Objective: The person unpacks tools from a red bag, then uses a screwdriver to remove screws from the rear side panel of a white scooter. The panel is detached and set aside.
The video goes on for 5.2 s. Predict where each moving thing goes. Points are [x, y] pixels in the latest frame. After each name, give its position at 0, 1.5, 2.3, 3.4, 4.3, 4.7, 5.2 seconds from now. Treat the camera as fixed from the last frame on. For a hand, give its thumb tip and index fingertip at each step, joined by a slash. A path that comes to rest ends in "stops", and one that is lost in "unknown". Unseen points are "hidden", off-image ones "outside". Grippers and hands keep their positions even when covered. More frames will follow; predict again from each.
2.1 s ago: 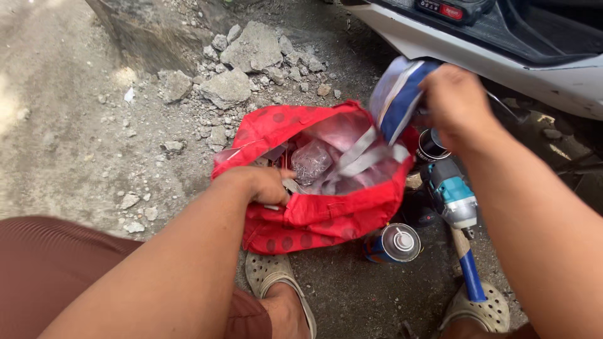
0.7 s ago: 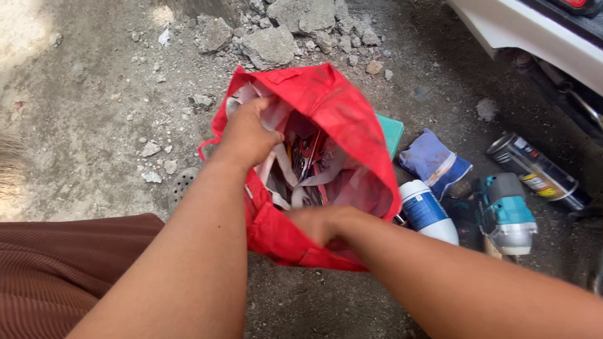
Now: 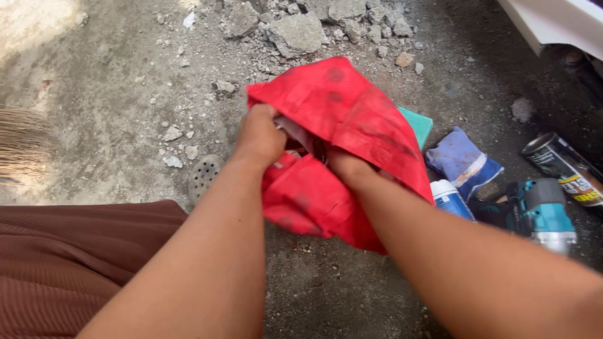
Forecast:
red polka-dot bag: [334, 155] [340, 168] [339, 143] [346, 154] [352, 146] [347, 157] [334, 164]
metal locking pliers: hidden [507, 42] [418, 113] stops
small plastic box with orange label: hidden hidden [339, 113] [470, 58] [458, 133] stops
left hand: [282, 131]/[285, 117] [282, 129]/[299, 104] [288, 121]/[294, 94] [289, 124]/[294, 87] [290, 125]/[302, 101] [285, 125]/[299, 106] [293, 139]/[312, 127]
right hand: [314, 138]/[317, 130] [586, 27]/[564, 18] [377, 82]/[364, 72] [453, 70]/[480, 21] [305, 185]/[298, 185] [353, 154]/[360, 149] [324, 154]/[315, 161]

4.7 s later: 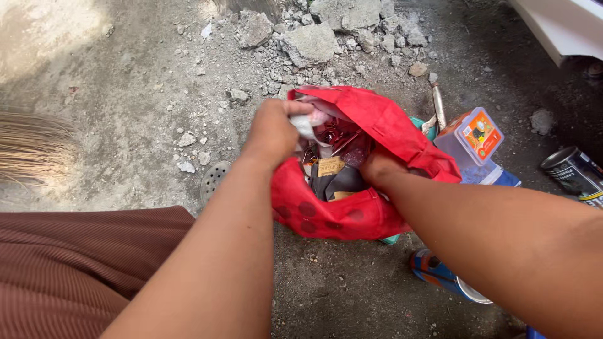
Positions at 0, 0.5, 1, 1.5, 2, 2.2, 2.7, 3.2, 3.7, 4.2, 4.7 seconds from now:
red polka-dot bag: [356, 165] [343, 173] [340, 185] [361, 203] outside stops
yellow and black screwdriver: [376, 147] [376, 147] [376, 165] [439, 154] outside outside outside outside outside outside outside
left hand: [294, 131]/[310, 112] [302, 146]/[322, 134] [299, 143]/[314, 121] [328, 154]/[343, 145] outside/[595, 166] [597, 207]/[589, 202] outside outside outside outside outside
right hand: [362, 162]/[370, 156] [333, 160]/[323, 168] [366, 143]/[351, 155] [438, 133]/[425, 138] outside outside outside outside outside outside outside

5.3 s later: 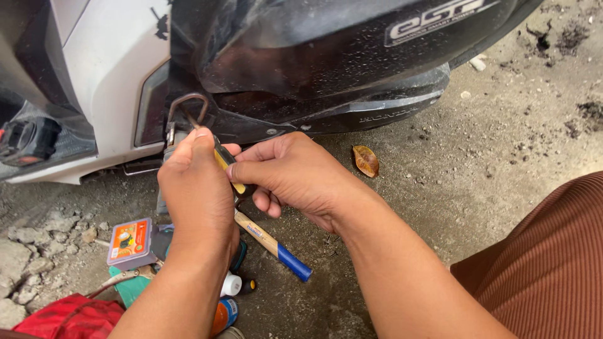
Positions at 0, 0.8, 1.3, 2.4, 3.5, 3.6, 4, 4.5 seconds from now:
yellow and black screwdriver: [220, 153] [241, 148] [240, 163] [182, 141] [199, 150] [209, 161] stops
left hand: [206, 131]/[223, 129] [229, 106]/[234, 115] [222, 120]/[231, 134] [184, 131]/[172, 123] [190, 129]/[178, 127] [192, 123]/[183, 121] [193, 123]/[183, 105] [201, 118]/[207, 100]
right hand: [237, 173]/[237, 180] [242, 172]/[247, 178] [263, 191]/[260, 192] [184, 153]/[176, 169] [202, 160]/[201, 175] [222, 175]/[220, 190] [220, 187]/[230, 194] [195, 189]/[207, 199]

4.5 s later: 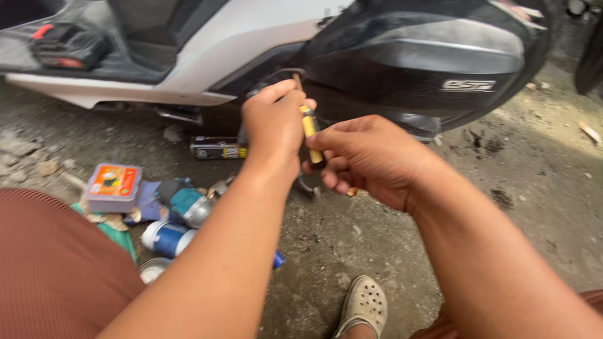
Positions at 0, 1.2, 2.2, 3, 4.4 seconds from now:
yellow and black screwdriver: [308, 124] [341, 99] [289, 106] [292, 95] [284, 97]
left hand: [301, 93]/[306, 82] outside/[380, 39] [375, 6]/[366, 35] [360, 13]/[338, 51] [354, 13]/[342, 50]
right hand: [313, 137]/[310, 150] [358, 161]/[339, 165] [292, 119]/[283, 129] [303, 119]/[298, 130] [278, 127]/[272, 137]

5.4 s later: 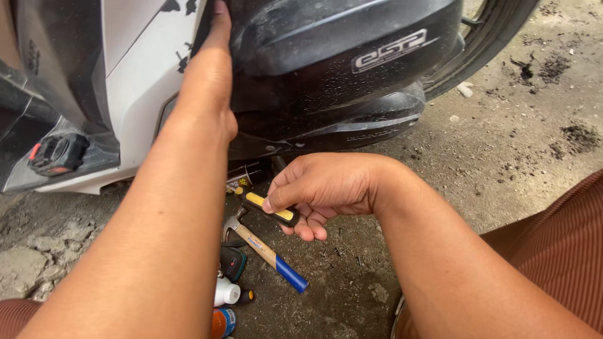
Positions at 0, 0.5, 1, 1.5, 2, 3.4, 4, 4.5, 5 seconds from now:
yellow and black screwdriver: [259, 202] [259, 183] [260, 180] [264, 178] [287, 153] [191, 134] [199, 158] [199, 155] [195, 153]
left hand: outside/[210, 39] [220, 8]/[208, 41] [221, 1]/[213, 26] [217, 4]/[203, 47] [212, 5]/[202, 46] [194, 129]/[187, 126] [192, 113]/[188, 124] stops
right hand: [269, 206]/[277, 217] [266, 189]/[273, 199] [265, 184]/[270, 193] [272, 184]/[279, 195] [302, 168]/[304, 181] [185, 161]/[186, 175] [189, 145]/[192, 169] [194, 143]/[199, 165] [191, 145]/[191, 166]

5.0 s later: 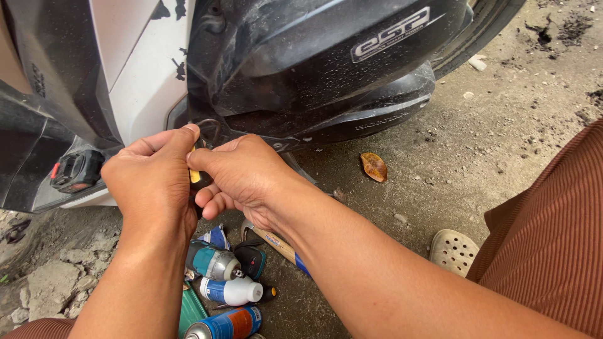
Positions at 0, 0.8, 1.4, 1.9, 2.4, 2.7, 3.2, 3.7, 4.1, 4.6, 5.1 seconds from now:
yellow and black screwdriver: [194, 162] [194, 160] [201, 154] [229, 172] [204, 150] [201, 145] [198, 146] [196, 144] [199, 152] stops
left hand: [190, 125]/[187, 133] [194, 125]/[189, 133] [189, 125]/[190, 130] [176, 138]/[156, 120] [176, 105]/[118, 70] [178, 105]/[119, 69] [174, 105]/[119, 71] [183, 105]/[122, 75] [179, 108]/[124, 78] stops
right hand: [190, 154]/[192, 176] [189, 157]/[191, 178] [193, 152]/[199, 170] [242, 183]/[254, 193] [198, 156]/[200, 171] [199, 157]/[200, 172] [199, 159]/[201, 170] [196, 154]/[188, 168] [201, 164]/[193, 176] stops

